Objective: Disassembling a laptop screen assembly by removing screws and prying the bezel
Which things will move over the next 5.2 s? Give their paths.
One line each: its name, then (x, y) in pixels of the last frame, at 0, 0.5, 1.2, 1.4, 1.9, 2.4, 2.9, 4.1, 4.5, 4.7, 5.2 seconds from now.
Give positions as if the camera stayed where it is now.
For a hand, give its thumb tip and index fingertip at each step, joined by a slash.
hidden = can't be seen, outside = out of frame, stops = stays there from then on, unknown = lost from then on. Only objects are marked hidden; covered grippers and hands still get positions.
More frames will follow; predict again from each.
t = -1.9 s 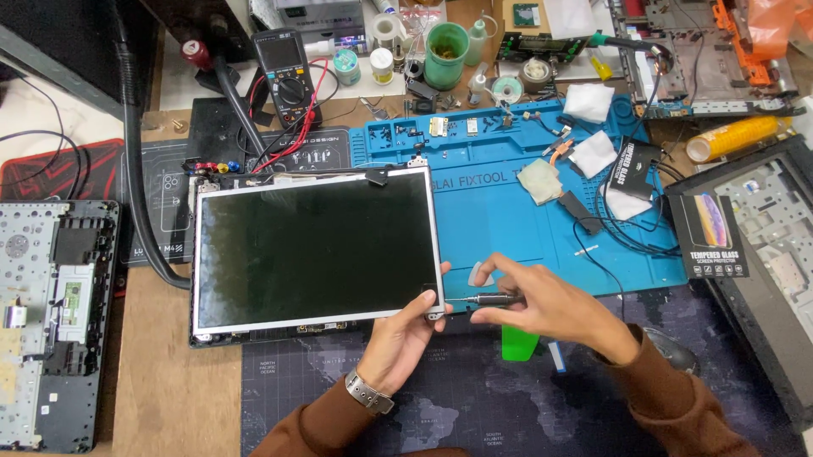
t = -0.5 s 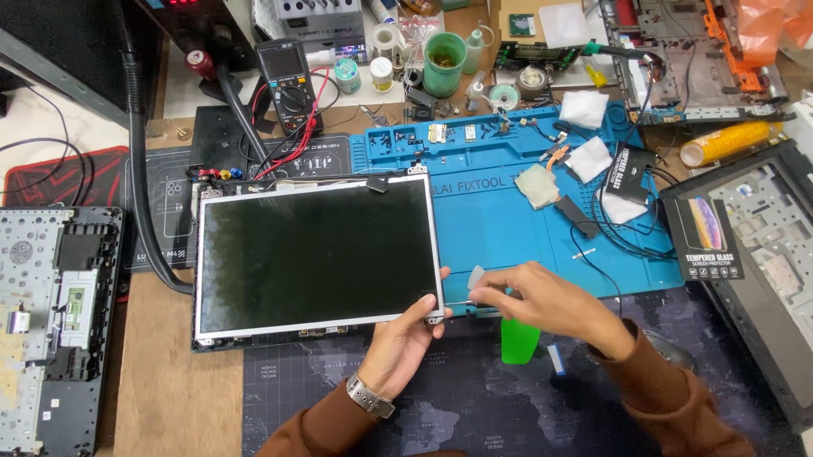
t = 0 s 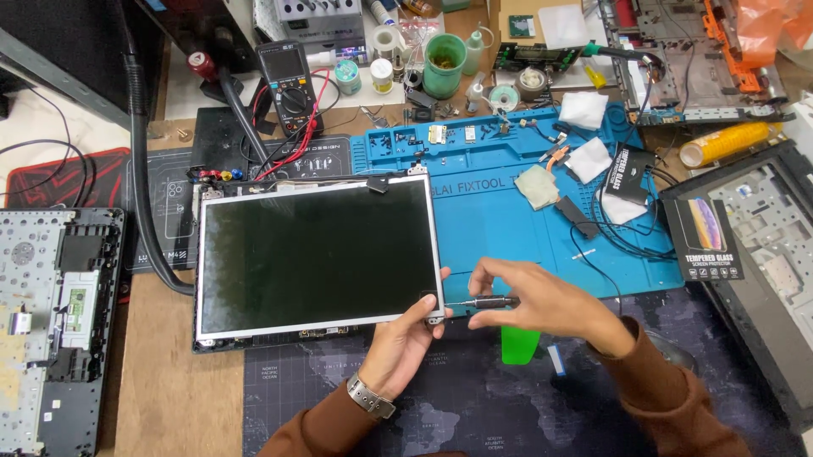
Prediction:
black precision screwdriver: (489, 302) (498, 303) (521, 244) (523, 245) stops
left hand: (433, 297)/(446, 282) (433, 299)/(446, 285) (433, 298)/(443, 294) (432, 298)/(445, 287) (434, 300)/(442, 306) (428, 304)/(441, 307) (442, 357)/(452, 370) (328, 307)/(350, 306) (301, 287)/(320, 282) (278, 282)/(296, 276) (256, 279)/(268, 270)
right hand: (468, 329)/(478, 302) (466, 307)/(479, 317) (504, 247)/(517, 239) (478, 248)/(484, 231) (436, 261)/(436, 249) (431, 263)/(433, 250) (430, 263)/(433, 251) (431, 254)/(442, 252) (436, 233)/(429, 213) (442, 230)/(428, 207) (435, 216)/(427, 195)

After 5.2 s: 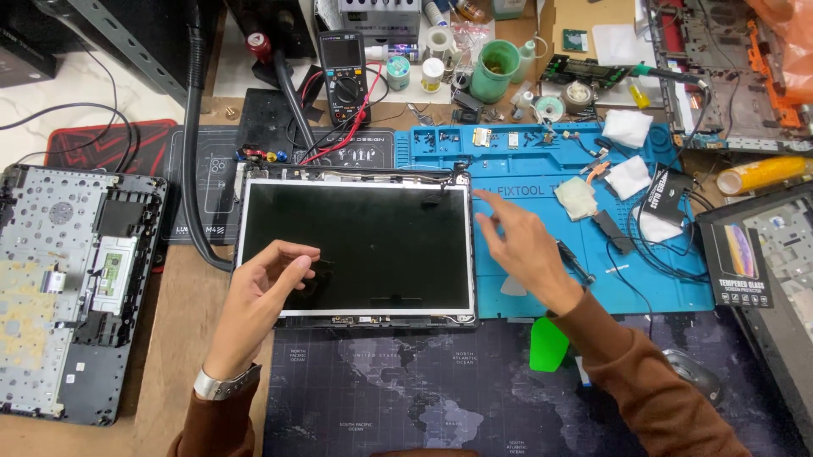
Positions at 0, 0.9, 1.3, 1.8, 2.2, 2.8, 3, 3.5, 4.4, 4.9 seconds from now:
laptop LCD screen assembly: (357, 249) (357, 249) (357, 249) (357, 249) (357, 249) (350, 250) (349, 251) (355, 259) (413, 260) (436, 253)
left hand: (309, 261)/(318, 252) (436, 175)/(436, 173) (430, 166)/(426, 161) (432, 204)/(423, 201) (423, 308)/(440, 322) (346, 327)/(346, 336) (337, 321)/(343, 333) (327, 338)/(317, 318) (398, 177)/(392, 186) (454, 184)/(435, 170)
right hand: (481, 217)/(473, 196) (469, 167)/(464, 155) (469, 169)/(464, 157) (467, 172)/(466, 161) (448, 167)/(437, 158) (379, 177)/(385, 170) (380, 184)/(384, 174) (428, 207)/(432, 195) (451, 346)/(484, 304) (454, 341)/(443, 341)

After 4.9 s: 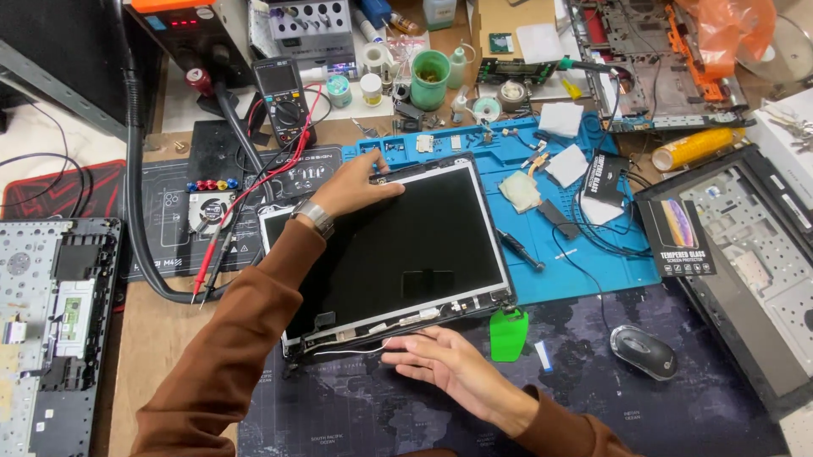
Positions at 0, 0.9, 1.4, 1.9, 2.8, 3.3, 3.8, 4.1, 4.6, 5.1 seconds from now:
laptop LCD screen assembly: (386, 256) (390, 251) (405, 264) (405, 264) (415, 249) stops
black precision screwdriver: (518, 249) (524, 242) (543, 223) hidden hidden (473, 212) (488, 210) (519, 191) (543, 211) (563, 220)
left hand: (401, 188)/(383, 177) (407, 188)/(389, 175) (433, 199)/(425, 179) (325, 247)/(307, 221) (329, 242)/(326, 225) (379, 253)/(370, 217) (412, 266)/(416, 238) (436, 286)/(442, 257) (494, 275)/(496, 250) (523, 269)/(522, 251)
right hand: (408, 340)/(400, 341) (526, 257)/(525, 238) (547, 232)/(546, 225) (524, 233)/(522, 245) (513, 207)/(507, 208) (469, 227)/(484, 213) (502, 191)/(487, 190) (516, 195)/(503, 192) (560, 189)/(540, 220) (525, 222)/(532, 222)

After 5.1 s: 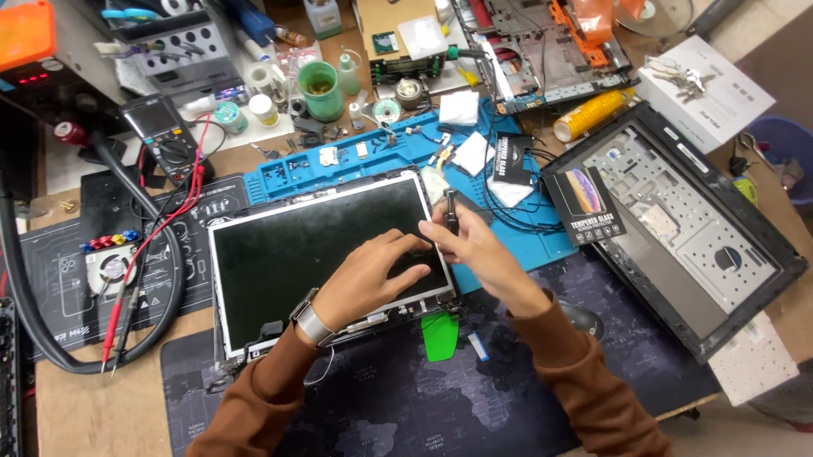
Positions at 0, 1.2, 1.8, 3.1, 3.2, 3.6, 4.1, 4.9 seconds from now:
black precision screwdriver: (451, 216) (616, 246) (670, 218) (636, 218) (626, 221) (605, 226) (577, 219) (444, 210)
tempered glass screen protector package: (584, 203) (584, 203) (552, 160) (554, 201) (552, 200) (549, 208) stops
black laptop bezel with grey palmrest: (664, 225) (664, 225) (680, 218) (662, 219) (661, 218) (656, 219) (647, 213) (647, 213)
left hand: (427, 270)/(427, 251) (552, 231)/(582, 210) (537, 184)/(562, 163) (537, 231)/(555, 215) (532, 233)/(551, 216) (530, 241)/(550, 217) (515, 231)/(528, 207) (385, 252)/(390, 228)
right hand: (419, 223)/(431, 220) (603, 266)/(621, 239) (644, 247)/(667, 228) (619, 246)/(637, 229) (611, 251)/(630, 232) (589, 247)/(610, 236) (585, 207)/(585, 234) (438, 211)/(460, 233)

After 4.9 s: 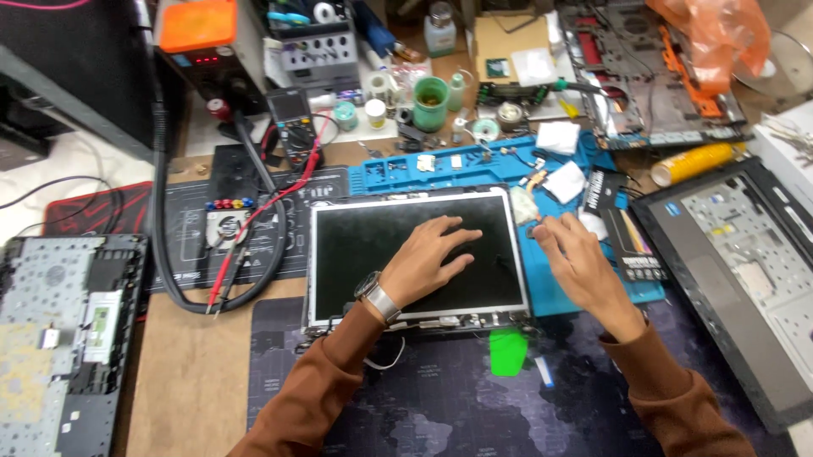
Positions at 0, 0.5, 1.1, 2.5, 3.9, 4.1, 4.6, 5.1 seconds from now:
black precision screwdriver: (537, 228) (451, 238) (325, 257) (289, 266) (340, 340) (327, 363) (347, 346) (349, 346)
left hand: (471, 258)/(478, 236) (397, 267)/(400, 242) (298, 290)/(299, 264) (225, 310)/(223, 282) (310, 279)/(314, 255) (307, 279)/(313, 255) (311, 288)/(313, 257) (313, 286)/(314, 256)
right hand: (534, 228)/(548, 253) (443, 248)/(462, 249) (320, 254)/(352, 262) (267, 283)/(297, 268) (325, 343)/(330, 325) (312, 358)/(315, 331) (351, 353)/(338, 322) (352, 337)/(342, 327)

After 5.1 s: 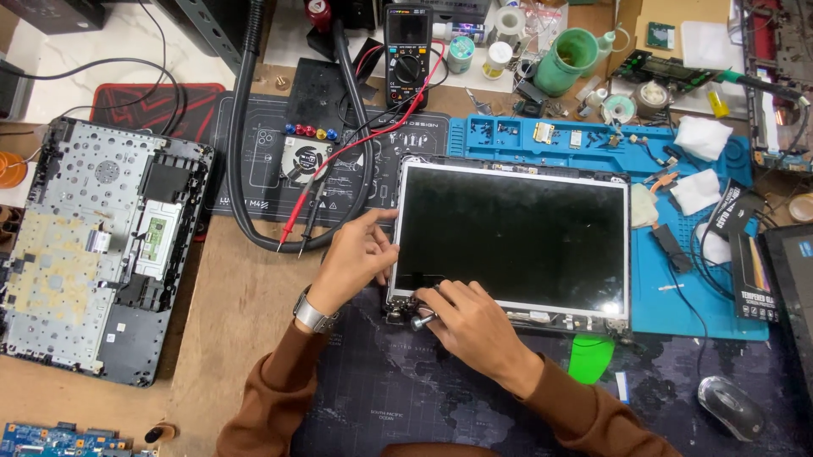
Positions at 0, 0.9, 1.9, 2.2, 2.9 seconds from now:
black precision screwdriver: (424, 320) (437, 325) (450, 331) (456, 311) (482, 276)
left hand: (397, 248)/(401, 214) (403, 261)/(390, 243) (403, 249)/(401, 243) (399, 249)/(401, 239) (410, 277)/(411, 260)
right hand: (427, 310)/(421, 298) (429, 327)/(421, 282) (439, 316)/(431, 315) (432, 308)/(432, 302) (475, 280)/(478, 273)

